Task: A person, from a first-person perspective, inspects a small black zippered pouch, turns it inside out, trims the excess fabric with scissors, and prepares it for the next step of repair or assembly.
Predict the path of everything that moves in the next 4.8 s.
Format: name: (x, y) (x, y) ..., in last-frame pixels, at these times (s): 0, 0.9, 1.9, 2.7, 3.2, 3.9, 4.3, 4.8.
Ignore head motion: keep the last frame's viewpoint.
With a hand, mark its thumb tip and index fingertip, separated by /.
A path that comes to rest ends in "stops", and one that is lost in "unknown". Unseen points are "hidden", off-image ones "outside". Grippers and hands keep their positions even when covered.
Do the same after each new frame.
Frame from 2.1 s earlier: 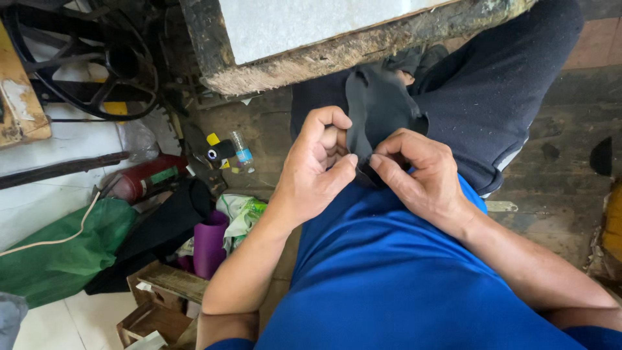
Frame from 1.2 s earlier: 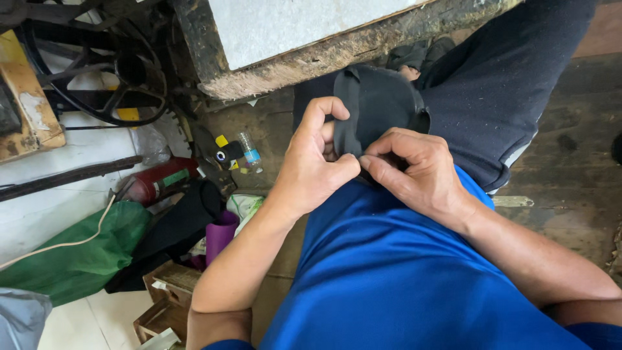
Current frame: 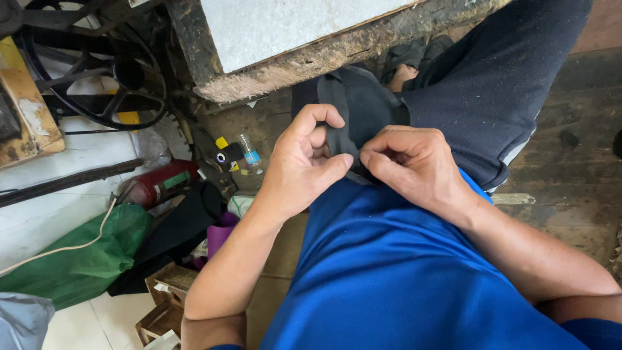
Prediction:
small black zippered pouch: (363, 117) (369, 116) (384, 125) (385, 126) (389, 129) (383, 126) (382, 121) (375, 123)
left hand: (347, 165)/(342, 132) (343, 164)/(338, 132) (348, 159)/(335, 139) (346, 176)/(336, 135) (351, 173)/(335, 136) (338, 151)/(330, 139) (333, 166)/(324, 150) (344, 163)/(329, 157)
right hand: (367, 161)/(362, 168) (357, 167)/(352, 164) (395, 124)/(409, 78) (407, 126)/(441, 64) (407, 134)/(445, 65) (412, 140)/(448, 62) (423, 153)/(469, 61) (403, 164)/(412, 82)

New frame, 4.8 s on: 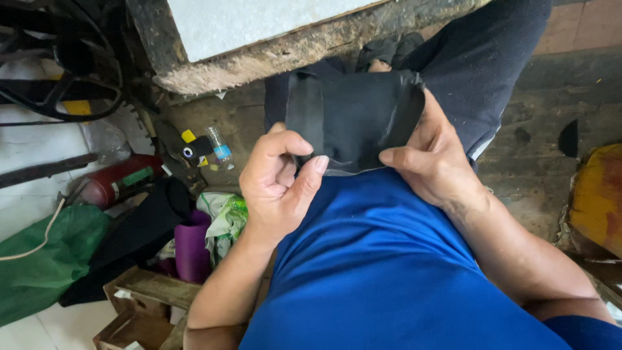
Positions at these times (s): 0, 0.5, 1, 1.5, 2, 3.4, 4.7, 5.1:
small black zippered pouch: (355, 121) (363, 117) (360, 115) (352, 108) (358, 145) (374, 134) (388, 116) (386, 115)
left hand: (323, 163)/(307, 156) (328, 182)/(309, 145) (318, 159)/(302, 133) (314, 144)/(299, 134) (316, 162)/(312, 131) (345, 148)/(345, 117) (370, 147)/(367, 120) (368, 147)/(365, 126)
right hand: (382, 163)/(391, 79) (378, 156)/(410, 79) (374, 156)/(412, 80) (386, 150)/(476, 73) (372, 157)/(378, 131) (405, 135)/(396, 83) (389, 136)/(377, 123) (390, 141)/(378, 127)

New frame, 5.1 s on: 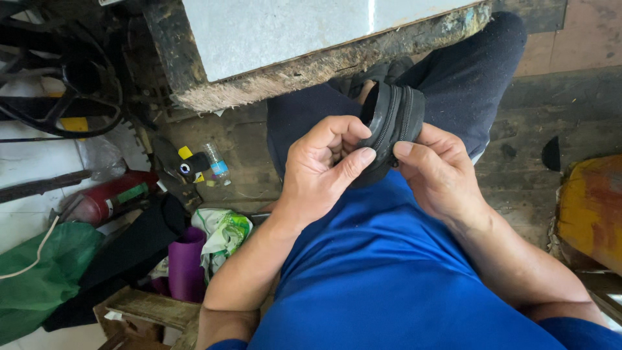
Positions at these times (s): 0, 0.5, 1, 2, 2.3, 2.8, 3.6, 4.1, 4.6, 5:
small black zippered pouch: (389, 129) (391, 126) (388, 125) (383, 147) (388, 146) (397, 155) (395, 151) (384, 147) (389, 148) (391, 150)
left hand: (373, 159)/(369, 139) (382, 162)/(377, 146) (371, 156)/(374, 146) (366, 144)/(351, 124) (392, 160)/(362, 122) (363, 145)/(364, 143) (369, 154)/(364, 135) (359, 139)/(360, 129) (363, 146)/(365, 140) (364, 128)/(367, 133)
right hand: (393, 153)/(382, 141) (391, 164)/(392, 151) (393, 156)/(399, 137) (380, 126)/(390, 128) (386, 121)/(402, 131) (394, 133)/(384, 124) (392, 130)/(379, 110) (391, 145)/(381, 109) (398, 127)/(392, 110) (399, 125)/(393, 110)

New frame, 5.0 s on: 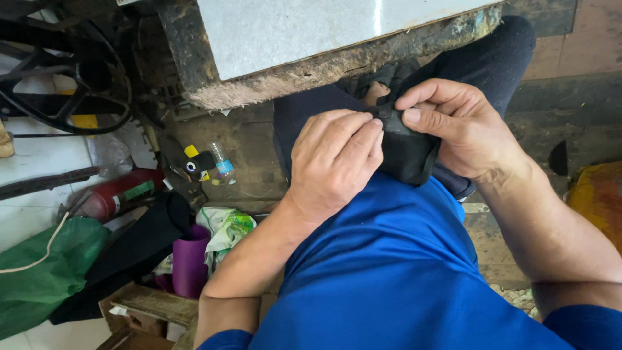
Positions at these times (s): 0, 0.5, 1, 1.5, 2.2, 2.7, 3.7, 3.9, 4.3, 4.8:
small black zippered pouch: (400, 148) (398, 152) (391, 154) (396, 156) (391, 158) (386, 158) (380, 163) (371, 160) (374, 162) (374, 165)
left hand: (375, 125)/(377, 131) (373, 134)/(371, 140) (363, 138)/(359, 152) (364, 140)/(364, 144) (357, 135)/(365, 142) (350, 142)/(348, 156) (346, 127)/(345, 151) (357, 135)/(351, 143) (341, 135)/(349, 149) (359, 148)/(359, 141)
right hand: (408, 123)/(403, 109) (407, 126)/(399, 113) (399, 128)/(391, 115) (399, 130)/(388, 119) (400, 131)/(390, 119) (387, 128)/(376, 118) (387, 129)/(375, 119) (364, 166)/(367, 126) (379, 152)/(370, 134) (373, 155)/(374, 126)

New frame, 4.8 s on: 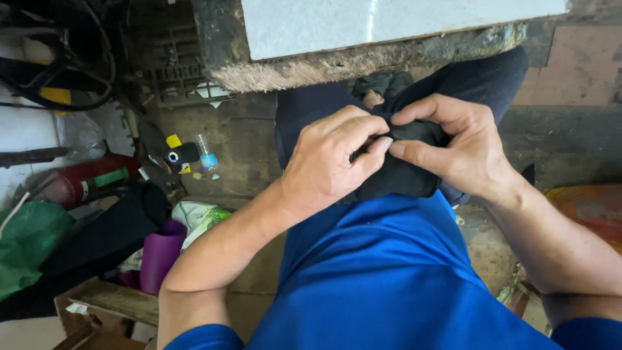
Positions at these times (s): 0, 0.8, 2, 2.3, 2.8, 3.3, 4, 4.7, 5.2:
left hand: (387, 144)/(387, 137) (375, 132)/(376, 112) (384, 147)/(369, 119) (379, 151)/(371, 120) (381, 155)/(381, 120) (390, 141)/(387, 118) (392, 140)/(386, 123) (381, 146)/(381, 123) (390, 143)/(383, 120)
right hand: (392, 154)/(396, 125) (411, 168)/(409, 133) (394, 158)/(389, 120) (394, 159)/(390, 122) (395, 156)/(392, 119) (395, 154)/(392, 119) (392, 158)/(383, 125) (393, 157)/(388, 126) (395, 152)/(392, 123)

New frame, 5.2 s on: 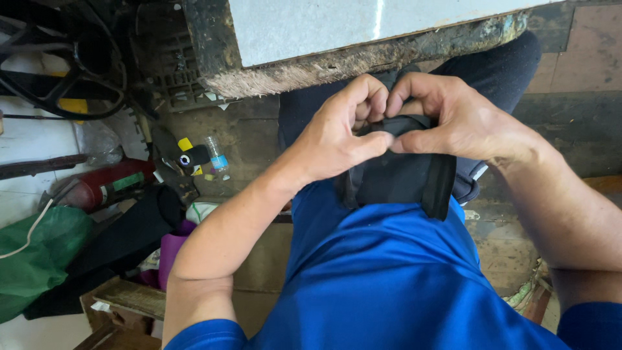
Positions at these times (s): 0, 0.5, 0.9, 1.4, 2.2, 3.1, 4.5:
small black zippered pouch: (398, 167) (398, 165) (396, 165) (398, 166) (399, 167) (407, 143) (407, 124)
left hand: (386, 145)/(377, 122) (383, 138)/(382, 113) (382, 144)/(375, 121) (382, 155)/(375, 122) (393, 162)/(394, 139) (388, 165)/(377, 161) (391, 159)/(376, 158)
right hand: (392, 153)/(388, 123) (400, 153)/(397, 122) (399, 152)/(393, 121) (402, 150)/(401, 119) (399, 158)/(396, 139) (416, 155)/(411, 127) (430, 128)/(462, 109)

